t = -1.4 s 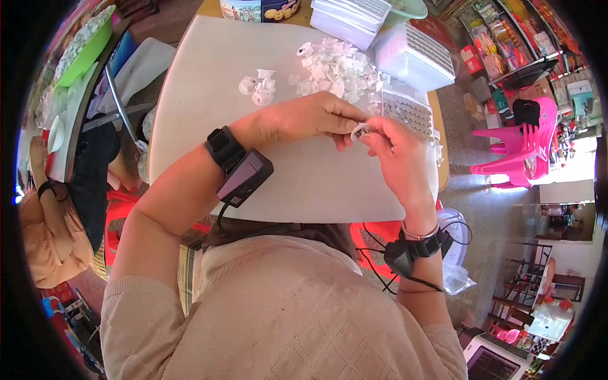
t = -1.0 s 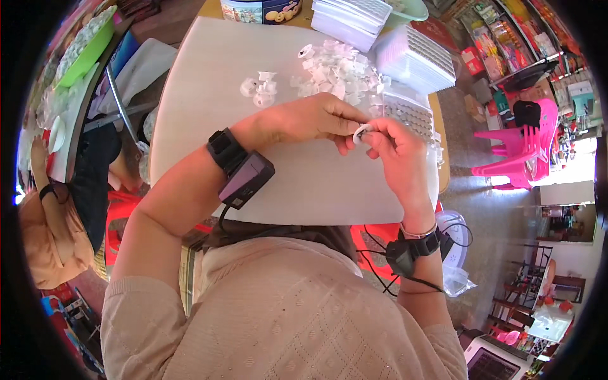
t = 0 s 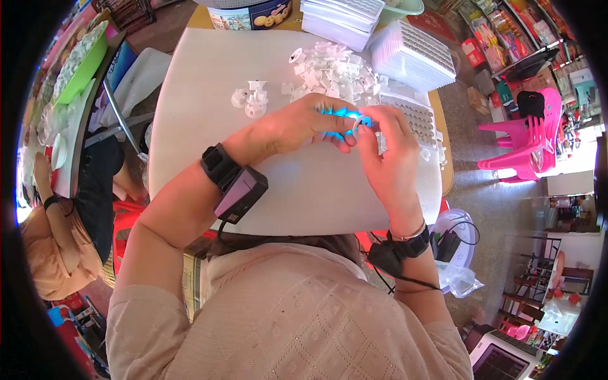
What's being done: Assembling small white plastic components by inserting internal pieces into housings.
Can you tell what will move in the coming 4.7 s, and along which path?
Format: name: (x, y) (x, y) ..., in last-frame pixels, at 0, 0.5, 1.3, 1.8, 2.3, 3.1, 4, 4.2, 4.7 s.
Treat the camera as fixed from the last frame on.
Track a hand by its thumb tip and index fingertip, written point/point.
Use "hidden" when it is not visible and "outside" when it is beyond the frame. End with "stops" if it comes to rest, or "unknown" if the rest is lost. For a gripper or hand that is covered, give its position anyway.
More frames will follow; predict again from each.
round white plastic housing: (361, 124) (363, 125) (366, 112) (362, 105) (362, 106) (364, 107) (365, 112) (367, 118) (366, 123)
small translucent plastic insert: hidden hidden hidden hidden hidden (368, 155) (388, 133) (377, 125) (373, 129)
left hand: (355, 123)/(365, 125) (359, 121)/(371, 121) (351, 108)/(361, 108) (348, 98)/(358, 101) (347, 99)/(359, 99) (350, 102)/(360, 102) (350, 109)/(358, 108) (355, 114)/(362, 111) (355, 119)/(363, 116)
right hand: (362, 132)/(366, 115) (353, 138)/(367, 127) (399, 122)/(397, 119) (395, 151)/(395, 139) (386, 164)/(384, 156) (376, 157)/(379, 157) (390, 146)/(392, 140) (387, 133)/(390, 127) (383, 137)/(384, 130)

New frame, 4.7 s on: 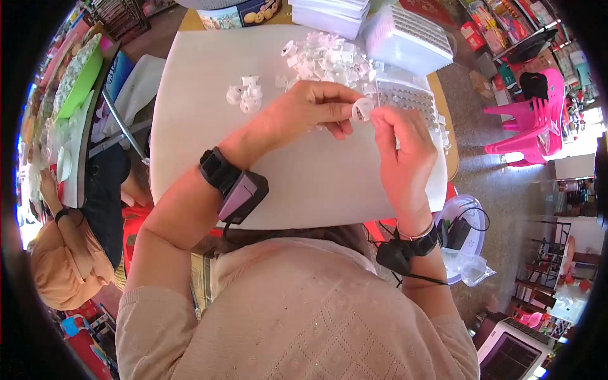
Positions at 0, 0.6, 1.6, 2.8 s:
round white plastic housing: (362, 110) (362, 113) (360, 118) (353, 88)
small translucent plastic insert: (369, 115) (369, 118) (369, 118) (353, 147)
left hand: (350, 107)/(359, 103) (351, 108)/(361, 107) (351, 115)/(360, 111) (339, 82)/(349, 86)
right hand: (379, 123)/(379, 116) (379, 126)/(379, 116) (378, 124)/(379, 115) (365, 154)/(361, 147)

